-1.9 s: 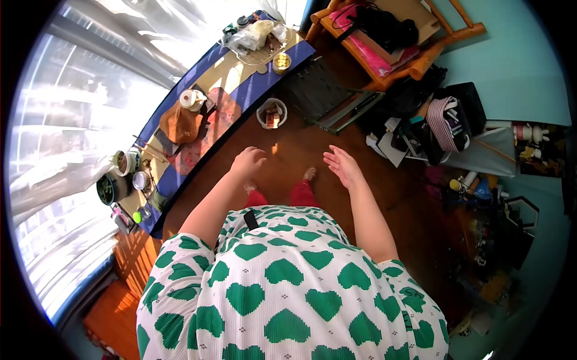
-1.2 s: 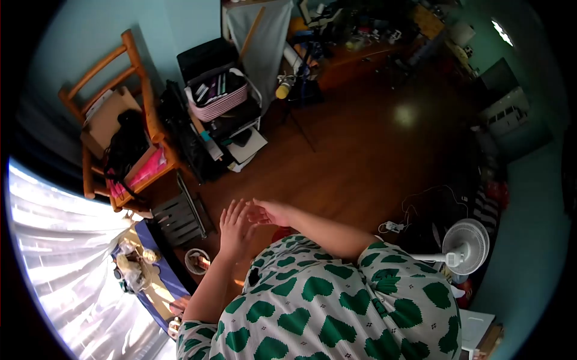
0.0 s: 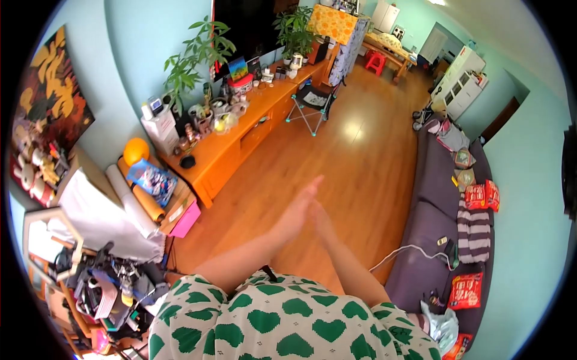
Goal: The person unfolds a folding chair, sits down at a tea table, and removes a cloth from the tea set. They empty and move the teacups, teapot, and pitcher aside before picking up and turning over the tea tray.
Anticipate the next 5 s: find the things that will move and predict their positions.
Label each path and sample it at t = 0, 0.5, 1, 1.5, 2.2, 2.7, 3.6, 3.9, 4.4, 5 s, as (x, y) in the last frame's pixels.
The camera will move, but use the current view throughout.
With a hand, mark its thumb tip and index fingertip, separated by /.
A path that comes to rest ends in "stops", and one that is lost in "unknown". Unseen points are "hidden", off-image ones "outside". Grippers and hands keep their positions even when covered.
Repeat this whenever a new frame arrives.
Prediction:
black folding camp chair: (313, 101) (313, 101) (313, 101) (313, 101) (318, 100) (327, 103) (357, 178) (357, 233) (328, 330) outside
left hand: (315, 193)/(322, 180) (349, 132)/(351, 128) (337, 91)/(334, 90) (332, 78)/(328, 83) (327, 95)/(326, 99) (342, 100)/(345, 101) (400, 168)/(398, 167) (402, 223)/(399, 222) (376, 326)/(373, 325) outside
right hand: (316, 206)/(309, 199) (386, 111)/(375, 110) (358, 73)/(354, 75) (351, 67)/(349, 69) (340, 78)/(339, 80) (343, 74)/(341, 75) (352, 125)/(351, 128) (340, 182)/(338, 187) (303, 304)/(301, 308) outside

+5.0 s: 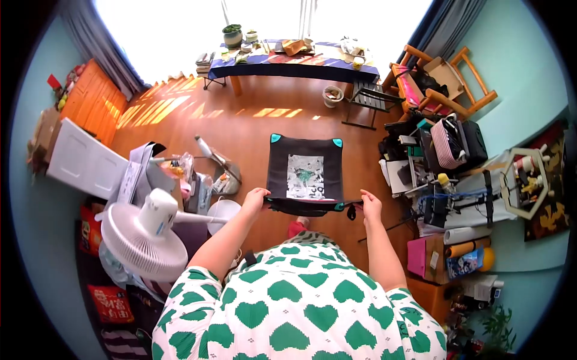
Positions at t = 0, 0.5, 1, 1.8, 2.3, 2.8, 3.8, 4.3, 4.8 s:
black folding camp chair: (306, 175) (311, 140) (311, 138) (308, 124) stops
small lined waste bin: (333, 95) (333, 95) (333, 95) (333, 95) (333, 95) (333, 95) (311, 95) (301, 92) (301, 82)
left hand: (264, 193)/(269, 193) (288, 132)/(292, 133) (287, 103)/(287, 106) (268, 48)/(269, 50) (275, 33)/(277, 35) (311, 59)/(311, 62) (303, 93)/(301, 92) (293, 86)/(294, 87) (296, 72)/(296, 72)
right hand: (364, 195)/(361, 190) (351, 137)/(354, 134) (311, 119)/(318, 126) (303, 83)/(304, 85) (313, 45)/(313, 47) (334, 61)/(333, 62) (319, 90)/(319, 90) (310, 96)/(312, 95) (308, 82)/(307, 81)

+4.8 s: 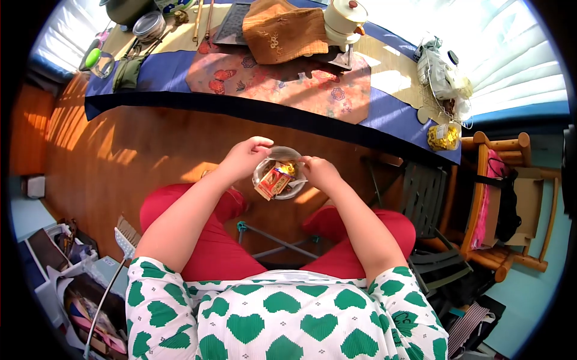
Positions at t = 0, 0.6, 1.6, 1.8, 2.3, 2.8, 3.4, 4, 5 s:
small lined waste bin: (279, 174) (279, 174) (308, 165) (318, 165) (318, 162) (309, 169) (305, 171) (296, 172) (296, 169)
left hand: (268, 151)/(270, 145) (262, 113)/(265, 89) (292, 165)/(294, 153) (299, 163)/(301, 152) (302, 160)/(304, 148) (294, 170)/(294, 161) (294, 170)/(292, 160) (282, 170)/(280, 162) (283, 167)/(279, 161)
right hand: (302, 170)/(301, 160) (379, 118)/(383, 101) (380, 143)/(370, 123) (365, 172)/(352, 155) (365, 161)/(356, 144) (357, 162)/(357, 161) (341, 162)/(344, 156) (342, 166)/(344, 166) (320, 167)/(317, 165)

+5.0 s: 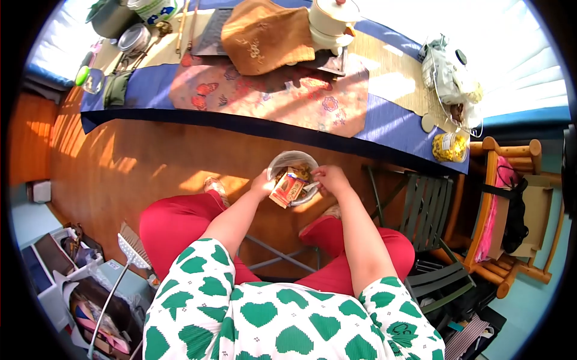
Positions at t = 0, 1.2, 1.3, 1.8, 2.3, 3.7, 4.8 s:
small lined waste bin: (294, 177) (284, 159) (280, 159) (279, 155) (279, 155) (282, 157) (298, 159)
left hand: (279, 177)/(276, 170) (259, 158)/(263, 149) (258, 157)/(263, 145) (256, 154)/(260, 146) (259, 149)/(264, 146) (260, 151)/(264, 147) (272, 155)/(278, 147)
right hand: (316, 179)/(313, 176) (311, 150)/(308, 117) (298, 172)/(288, 146) (304, 141)/(295, 117) (295, 143)/(288, 121) (296, 139)/(298, 103) (329, 136)/(325, 110)

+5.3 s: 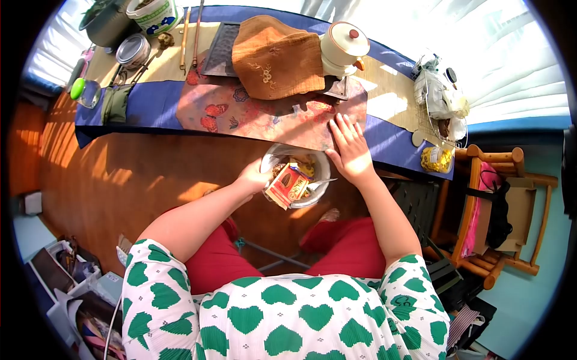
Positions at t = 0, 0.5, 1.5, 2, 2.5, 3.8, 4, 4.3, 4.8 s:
small lined waste bin: (295, 175) (248, 166) (208, 163) (206, 158) (233, 167) (265, 183) stops
left hand: (272, 173)/(276, 167) (229, 174)/(231, 162) (195, 171)/(197, 156) (193, 167)/(194, 151) (217, 179)/(217, 163) (314, 260)/(326, 238) (296, 248)/(295, 212) (252, 187)/(281, 192) (198, 134)/(204, 130)
right hand: (330, 150)/(334, 124) (262, 160)/(252, 129) (190, 165)/(174, 149) (179, 127)/(172, 106) (241, 183)/(229, 172) (290, 184)/(265, 181) (310, 218)/(280, 204) (265, 233)/(264, 208) (277, 97)/(269, 88)

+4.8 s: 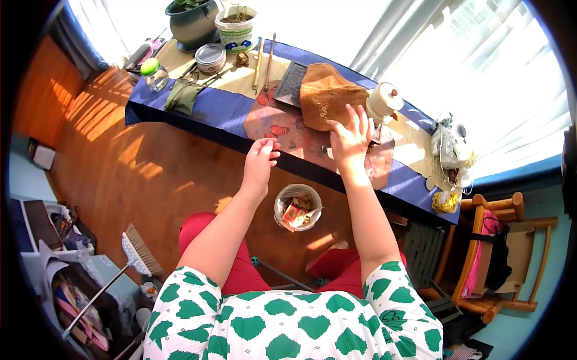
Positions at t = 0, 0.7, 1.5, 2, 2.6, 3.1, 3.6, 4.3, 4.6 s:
brown embroidered tea cloth: (330, 97) (274, 126) (234, 88) stops
dark rectangular tea tray: (326, 101) (326, 101) (326, 101) (326, 101) (326, 101) (331, 103) (330, 103) (327, 130) (323, 139)
cream teapot with lid: (384, 102) (384, 102) (384, 102) (384, 102) (384, 102) (384, 102) (383, 103) (384, 128) (381, 141)
cream side-handled pitcher: hidden (345, 101) (345, 101) (345, 101) (345, 101) (345, 101) (347, 100) (344, 126) (340, 137)
pale green teacup: hidden (317, 86) (317, 86) (317, 86) (317, 86) (317, 86) (319, 86) (314, 111) (309, 122)
cream teacup: hidden hidden (321, 102) (321, 102) (321, 102) (321, 102) (322, 101) (316, 130) (311, 141)
small brown clay cup: hidden (326, 78) (326, 78) (326, 78) (326, 78) (326, 78) (327, 77) (322, 101) (319, 111)
left hand: (270, 142)/(274, 141) (244, 130)/(237, 116) (232, 137)/(227, 132) (287, 152)/(282, 138) (275, 125)/(267, 114) (283, 79)/(278, 78) (286, 76)/(282, 79) (276, 103)/(274, 104) (272, 112)/(270, 113)
right hand: (337, 130)/(333, 121) (283, 102)/(282, 98) (250, 145)/(242, 131) (375, 158)/(372, 155) (326, 147)/(331, 143) (386, 130)/(384, 127) (382, 125)/(380, 126) (383, 155)/(381, 153) (377, 168)/(375, 165)

